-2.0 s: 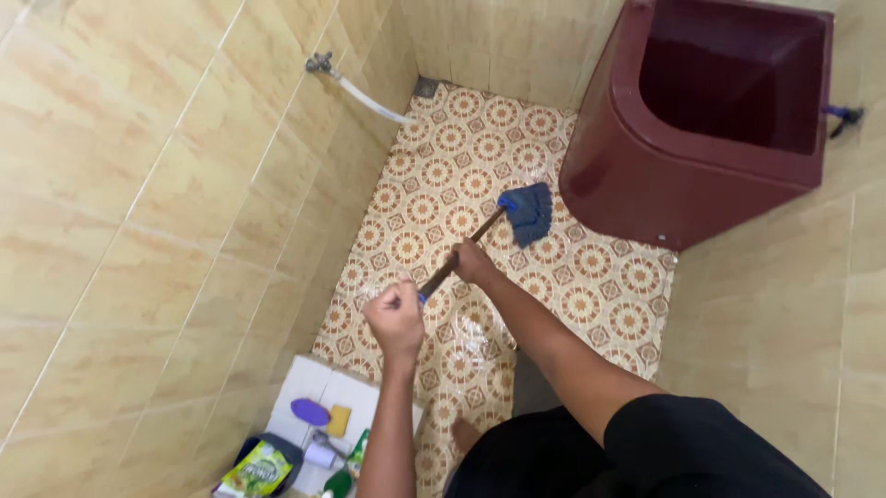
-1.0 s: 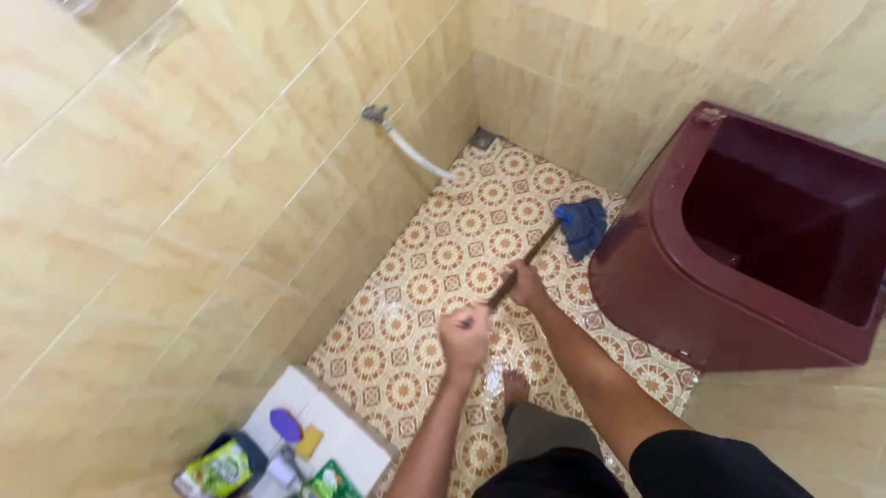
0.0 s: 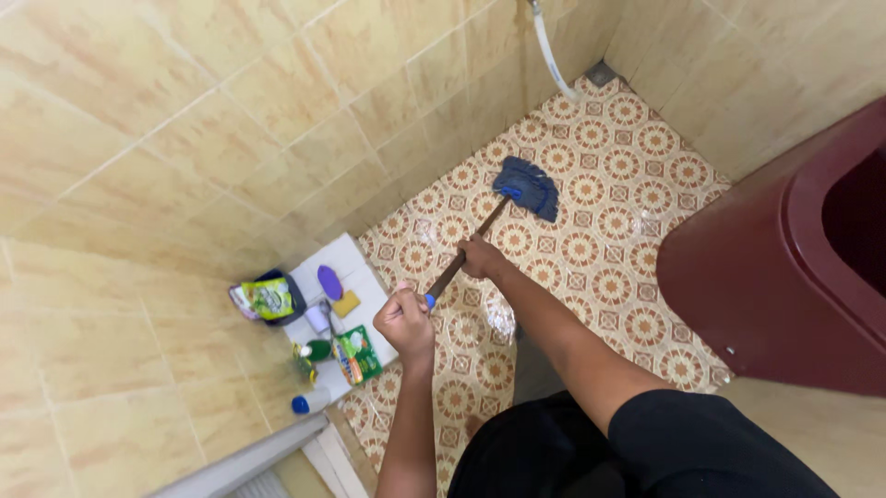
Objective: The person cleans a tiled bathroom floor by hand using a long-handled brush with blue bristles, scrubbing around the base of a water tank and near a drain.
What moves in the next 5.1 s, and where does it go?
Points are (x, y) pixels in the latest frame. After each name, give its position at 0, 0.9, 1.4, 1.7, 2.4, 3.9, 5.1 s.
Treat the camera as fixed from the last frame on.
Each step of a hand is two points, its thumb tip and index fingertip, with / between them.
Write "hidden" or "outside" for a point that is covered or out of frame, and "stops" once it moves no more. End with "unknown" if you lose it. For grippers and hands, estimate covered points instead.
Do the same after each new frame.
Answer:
long-handled mop with blue head: (489, 221) (608, 103) (600, 159) (609, 233) (685, 206) (510, 203) (624, 101)
left hand: (404, 284)/(420, 308) (589, 149)/(586, 178) (522, 172)/(522, 192) (513, 216)/(509, 239) (597, 228)/(606, 238) (450, 218)/(458, 244) (596, 121)/(599, 147)
right hand: (458, 263)/(457, 252) (573, 160)/(576, 154) (555, 191)/(557, 183) (556, 245)/(560, 238) (624, 233)/(627, 226) (481, 228)/(480, 222) (586, 152)/(584, 137)

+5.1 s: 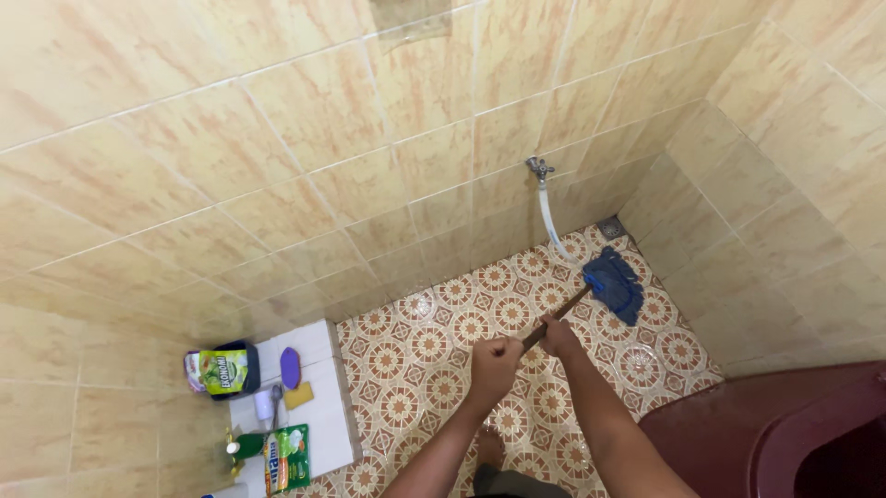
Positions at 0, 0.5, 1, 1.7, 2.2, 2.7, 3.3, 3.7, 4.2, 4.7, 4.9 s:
long-handled mop with blue head: (566, 307) (475, 339) (357, 351) (478, 318) (584, 322) (524, 329) (507, 325) (631, 339) (655, 353) (515, 387) (516, 424)
left hand: (519, 338)/(515, 366) (343, 328)/(346, 348) (176, 374)/(188, 401) (338, 243)/(357, 267) (490, 287)/(497, 315) (403, 278)/(403, 298) (394, 207)/(392, 237) (545, 267)/(527, 282) (593, 245)/(569, 264) (521, 221)/(497, 238) (522, 262)/(497, 275)
right hand: (533, 330)/(535, 314) (434, 347)/(442, 337) (324, 364)/(327, 358) (430, 308)/(438, 305) (531, 328)/(540, 326) (464, 335)/(478, 334) (470, 307)/(476, 304) (577, 333)/(579, 328) (597, 329)/(598, 327) (507, 326)/(510, 337) (510, 361)/(516, 369)

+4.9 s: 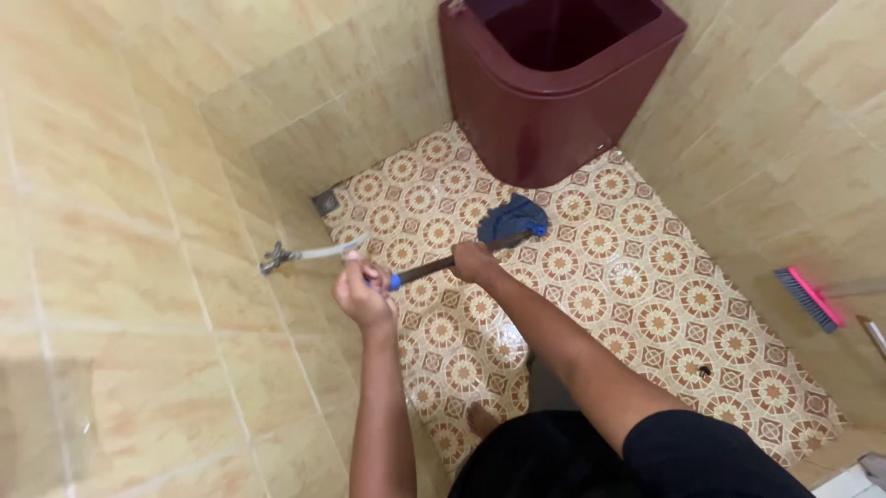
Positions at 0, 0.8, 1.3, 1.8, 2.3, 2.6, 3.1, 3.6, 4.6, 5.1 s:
long-handled mop with blue head: (498, 245) (574, 167) (494, 220) (477, 220) (560, 156) (572, 158) (483, 235) (537, 226) (527, 169) (510, 128)
left hand: (348, 255)/(365, 276) (481, 208)/(490, 222) (310, 235)/(328, 251) (301, 226)/(321, 248) (449, 163)/(450, 181) (458, 171)/(464, 185) (292, 238)/(319, 254) (381, 203)/(385, 228) (344, 116)/(366, 137) (310, 36)/(351, 66)
right hand: (449, 266)/(456, 260) (543, 215)/(547, 204) (441, 255)/(448, 249) (427, 249)/(432, 243) (516, 192)/(519, 188) (525, 198)/(528, 187) (436, 254)/(439, 254) (487, 240)/(487, 240) (477, 187)/(481, 189) (458, 144)/(463, 146)

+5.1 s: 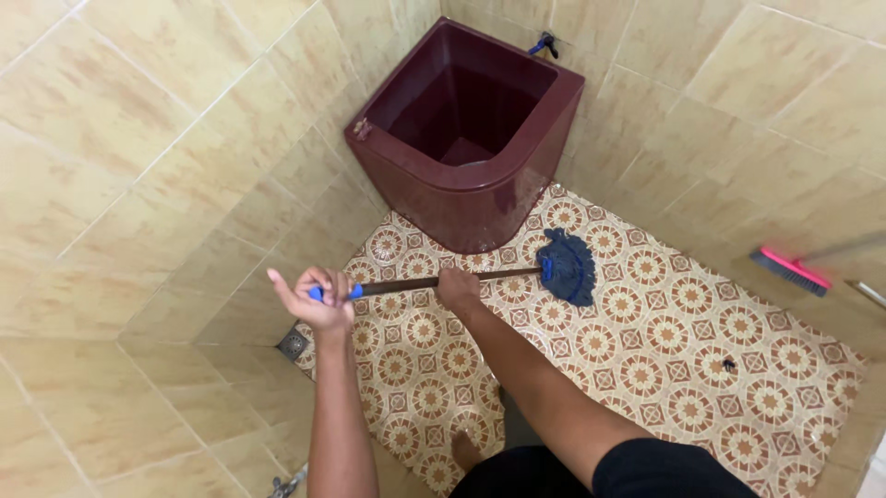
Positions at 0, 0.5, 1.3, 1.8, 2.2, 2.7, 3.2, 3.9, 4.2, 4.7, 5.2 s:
long-handled mop with blue head: (496, 274) (551, 201) (537, 215) (604, 224) (728, 255) (706, 271) (596, 262) (771, 409) (801, 471) (711, 343) (685, 266)
left hand: (266, 279)/(320, 293) (380, 170)/(397, 194) (379, 130)/(389, 155) (467, 135)/(471, 164) (618, 189)/(605, 208) (595, 188)/(577, 207) (465, 134)/(466, 167) (670, 282)/(657, 310) (695, 352)/(678, 374) (588, 225)/(578, 256) (561, 177)/(559, 212)
right hand: (440, 286)/(445, 284) (503, 219)/(504, 221) (491, 220)/(499, 221) (553, 227)/(553, 227) (663, 261)/(667, 259) (639, 273)/(644, 273) (536, 251)/(542, 252) (693, 373)/(693, 372) (716, 431)/(715, 426) (632, 314)/(629, 313) (610, 263)/(610, 263)

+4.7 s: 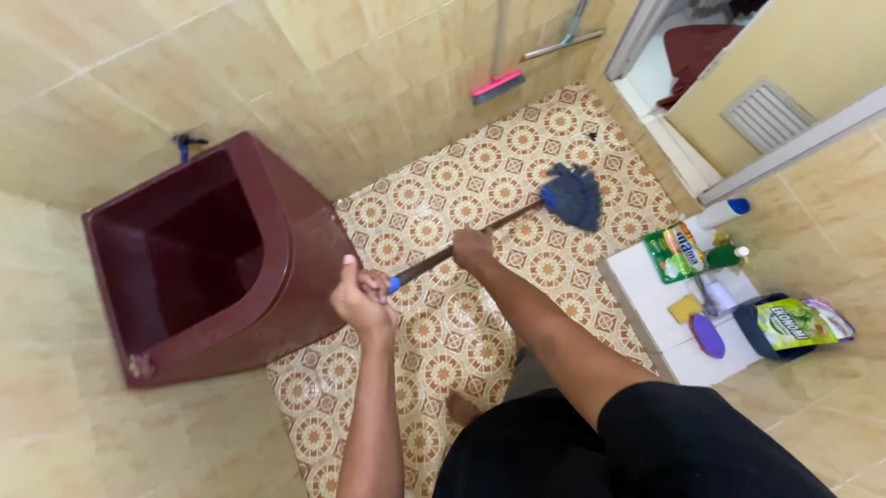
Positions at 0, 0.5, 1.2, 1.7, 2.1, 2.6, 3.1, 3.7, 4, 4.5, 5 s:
long-handled mop with blue head: (504, 220) (437, 200) (560, 68) (502, 117) (430, 217) (476, 191) (505, 143) (420, 193) (349, 236) (438, 209) (522, 153)
left hand: (348, 262)/(368, 288) (285, 264)/(317, 284) (506, 118)/(513, 138) (373, 168)/(390, 179) (272, 338)/(300, 350) (365, 260)/(377, 274) (402, 197)/(419, 213) (248, 270)/(268, 285) (127, 339)/(153, 355) (290, 224)/(294, 246) (408, 162)/(410, 182)
right hand: (459, 248)/(458, 248) (409, 238)/(410, 238) (531, 117)/(536, 110) (468, 170)/(468, 162) (404, 268)/(401, 266) (452, 228)/(448, 230) (483, 190)/(480, 187) (395, 238)/(396, 232) (325, 282)/(329, 276) (414, 236)/(418, 235) (495, 185)/(495, 186)

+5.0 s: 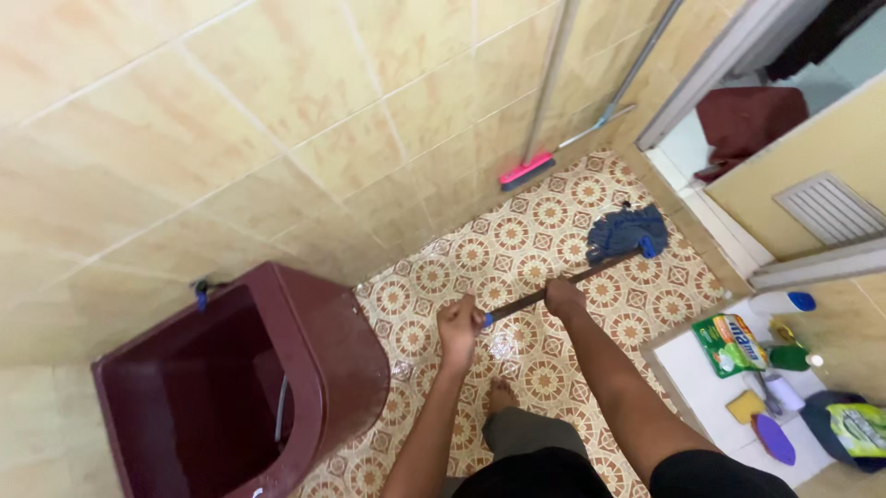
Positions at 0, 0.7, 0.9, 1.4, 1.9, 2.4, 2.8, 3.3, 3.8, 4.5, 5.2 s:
long-handled mop with blue head: (587, 273) (497, 250) (472, 269) (592, 315) (636, 271) (641, 279) (612, 277) (558, 395) outside (547, 377) outside
left hand: (472, 297)/(476, 321) (316, 178)/(323, 203) (293, 173)/(301, 208) (474, 230)/(459, 255) (534, 170)/(509, 191) (527, 254)/(505, 265) (508, 173)/(484, 193) (466, 198)/(455, 227) (524, 432)/(497, 438) (450, 206)/(445, 232) (518, 397)/(488, 400)
right hand: (549, 293)/(547, 291) (441, 248)/(451, 250) (417, 259)/(430, 257) (537, 306)/(542, 306) (587, 257)/(590, 255) (587, 286)/(594, 283) (561, 254)/(569, 258) (521, 333)/(526, 335) (553, 479)/(565, 485) (517, 322)/(521, 323) (551, 433)/(561, 443)

